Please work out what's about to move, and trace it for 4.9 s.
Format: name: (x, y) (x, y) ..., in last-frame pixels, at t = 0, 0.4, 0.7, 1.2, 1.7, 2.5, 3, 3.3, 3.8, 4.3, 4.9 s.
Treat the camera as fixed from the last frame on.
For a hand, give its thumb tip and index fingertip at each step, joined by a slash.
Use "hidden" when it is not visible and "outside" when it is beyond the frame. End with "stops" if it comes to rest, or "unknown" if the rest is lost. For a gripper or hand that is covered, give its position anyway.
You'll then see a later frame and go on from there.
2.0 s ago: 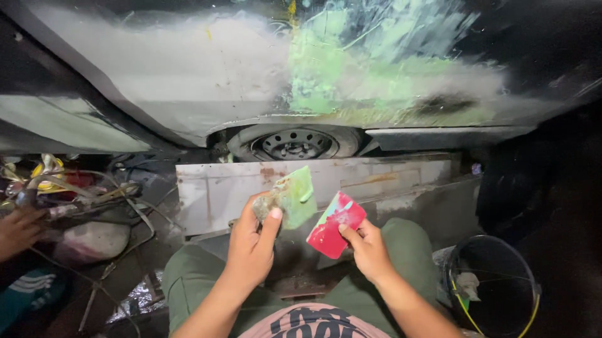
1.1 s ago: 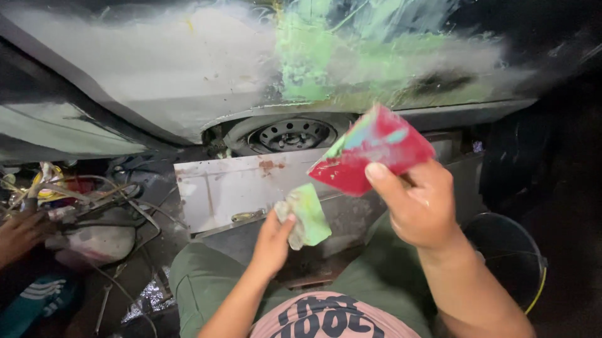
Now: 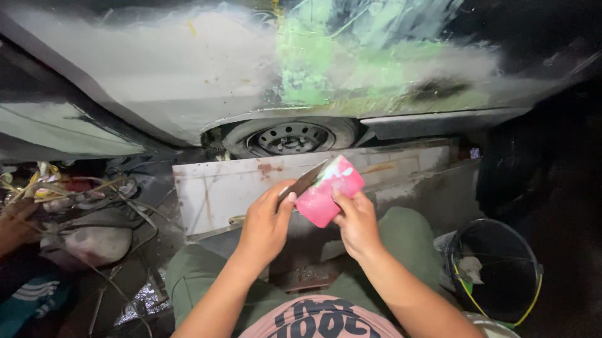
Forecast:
red plastic spreader: (329, 192) (323, 189) (352, 163) (337, 222) (341, 203) (398, 132) (373, 111) (381, 95) (390, 56) outside (393, 60)
metal scraper coated in green putty: (305, 181) (295, 202) (294, 222) (294, 222) (297, 190) (280, 189) (248, 126) (249, 117) (277, 114) (304, 119) (280, 129)
left hand: (291, 197)/(294, 184) (285, 217)/(295, 201) (284, 222)/(286, 214) (275, 220)/(278, 205) (283, 210)/(293, 193) (268, 192)/(268, 182) (243, 132)/(232, 121) (244, 121)/(234, 116) (275, 118)/(265, 108) (297, 123)/(292, 115) (275, 133)/(268, 126)
right hand: (335, 195)/(334, 187) (328, 187)/(327, 182) (357, 173)/(353, 176) (344, 230)/(337, 215) (348, 205)/(346, 197) (397, 136)/(402, 120) (376, 106)/(377, 113) (385, 91)/(384, 98) (400, 47)/(397, 48) outside (399, 49)/(399, 54)

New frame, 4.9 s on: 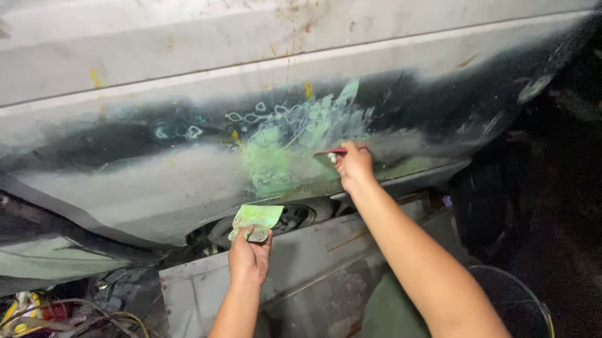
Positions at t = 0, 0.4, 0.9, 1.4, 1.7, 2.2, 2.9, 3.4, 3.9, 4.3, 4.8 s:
red plastic spreader: (340, 151) (371, 115) (338, 154) (335, 181) (340, 200) (329, 159) (337, 142) (328, 193) (333, 179) (350, 129) (336, 127)
metal scraper coated in green putty: (256, 223) (256, 229) (257, 236) (249, 247) (242, 254) (245, 253) (252, 238) (246, 243) (247, 255) (249, 257) (243, 246)
left hand: (251, 228)/(245, 221) (252, 234)/(244, 233) (251, 243)/(246, 240) (244, 254)/(238, 249) (239, 261)/(231, 251) (241, 261)/(235, 255) (246, 245)/(238, 237) (239, 251)/(231, 246) (241, 262)/(232, 253) (243, 264)/(235, 255) (240, 251)/(232, 242)
right hand: (343, 143)/(344, 147) (371, 125)/(379, 122) (346, 162)/(330, 149) (336, 192)/(326, 177) (341, 199)/(344, 194) (335, 152)/(337, 157) (335, 155)/(322, 141) (333, 199)/(325, 188) (344, 174)/(344, 176) (359, 125)/(360, 121) (348, 134)/(338, 124)

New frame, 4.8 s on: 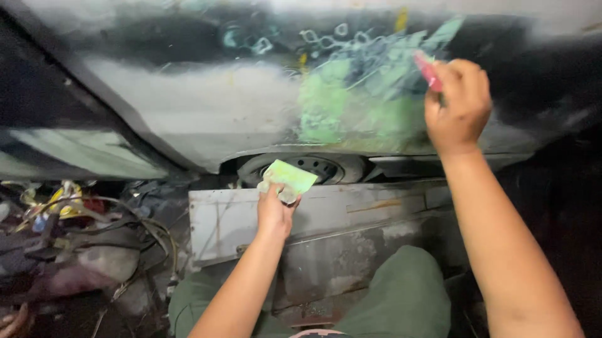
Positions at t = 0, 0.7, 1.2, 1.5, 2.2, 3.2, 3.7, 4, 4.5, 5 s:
red plastic spreader: (428, 72) (378, 170) (406, 115) (448, 65) (275, 179) (264, 232) (277, 236) (298, 232) (359, 236) (344, 248)
metal scraper coated in green putty: (287, 181) (200, 202) (151, 235) (151, 229) (49, 250) hidden hidden hidden hidden hidden
gray metal scraper: hidden hidden (73, 265) (73, 265) (73, 265) (73, 265) (144, 288) (241, 259) (308, 250) (305, 251)
left hand: (282, 186)/(274, 177) (193, 205)/(190, 206) (146, 243)/(143, 235) (147, 238)/(143, 231) (124, 258)/(124, 258) outside/(120, 329) (143, 306)/(145, 318) (237, 278)/(222, 259) (286, 245)/(289, 247) (298, 248)/(293, 244)
right hand: (439, 83)/(434, 68) (381, 174)/(384, 179) (419, 110)/(421, 113) (451, 61)/(455, 59) (278, 179)/(280, 174) (268, 229)/(268, 225) (280, 233)/(280, 229) (298, 234)/(299, 229) (362, 242)/(354, 232) (363, 256)/(340, 251)

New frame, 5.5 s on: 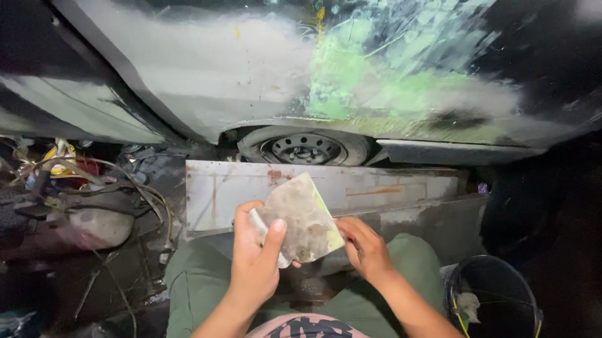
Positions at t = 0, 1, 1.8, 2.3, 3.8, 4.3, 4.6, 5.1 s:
red plastic spreader: (344, 234) (367, 208) (345, 237) (334, 245) (346, 245) (354, 227) (385, 218) (356, 230)
gray metal scraper: (298, 222) (290, 257) (298, 240) (302, 227) (317, 218) (307, 239) (302, 248) (311, 240)
left hand: (280, 223)/(269, 211) (286, 256)/(287, 243) (278, 235)/(274, 226) (283, 240)/(285, 238) (298, 230)/(302, 224) (282, 264)/(310, 248) (287, 240)/(286, 237) (298, 233)/(301, 220)
right hand: (349, 237)/(336, 224) (375, 203)/(374, 187) (356, 251)/(339, 237) (344, 239)/(341, 226) (356, 241)/(357, 228) (364, 224)/(360, 215) (394, 226)/(396, 211) (372, 252)/(348, 240)

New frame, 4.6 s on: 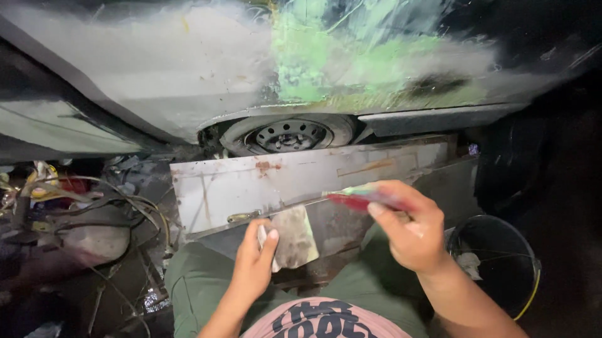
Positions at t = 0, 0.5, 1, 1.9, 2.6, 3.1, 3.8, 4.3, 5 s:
red plastic spreader: (365, 200) (336, 216) (354, 219) (327, 250) (356, 220) (372, 218) (352, 220) (344, 217) (365, 254)
gray metal scraper: (291, 238) (295, 231) (264, 208) (290, 231) (315, 232) (319, 242) (356, 282) (358, 276) (271, 219)
left hand: (273, 233)/(273, 230) (281, 227)/(284, 212) (249, 219)/(250, 212) (274, 222)/(282, 217) (294, 240)/(303, 234) (296, 251)/(295, 242) (337, 305)/(352, 304) (344, 300)/(360, 292) (248, 227)/(257, 216)
right hand: (374, 207)/(374, 191) (353, 236)/(329, 227) (363, 218)/(363, 211) (332, 240)/(323, 232) (358, 202)/(353, 212) (369, 191)/(368, 218) (384, 264)/(334, 240) (331, 231)/(325, 242) (366, 235)/(358, 252)

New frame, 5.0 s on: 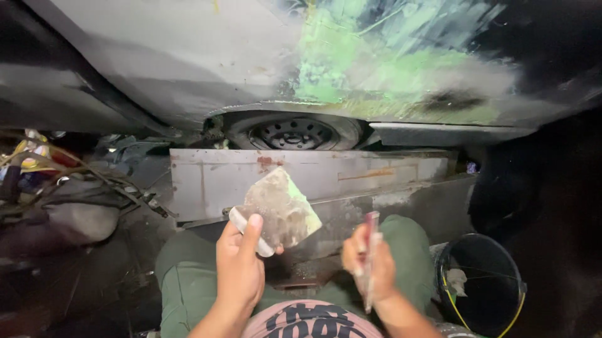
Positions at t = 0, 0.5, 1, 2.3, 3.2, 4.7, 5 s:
red plastic spreader: (370, 255) (342, 235) (343, 255) (313, 250) (327, 232) (327, 219) (338, 207)
gray metal scraper: (279, 210) (304, 258) (315, 246) (280, 219) (296, 233) (290, 213) (277, 195)
left hand: (256, 216)/(264, 206) (289, 240)/(299, 229) (302, 231)/(313, 223) (264, 216)/(264, 222) (279, 229)/(284, 219) (277, 211)/(282, 202) (252, 199)/(255, 189)
right hand: (373, 236)/(362, 253) (344, 213)/(331, 208) (343, 237)/(326, 224) (331, 256)/(321, 246) (345, 240)/(327, 233) (345, 229)/(326, 220) (347, 215)/(337, 202)

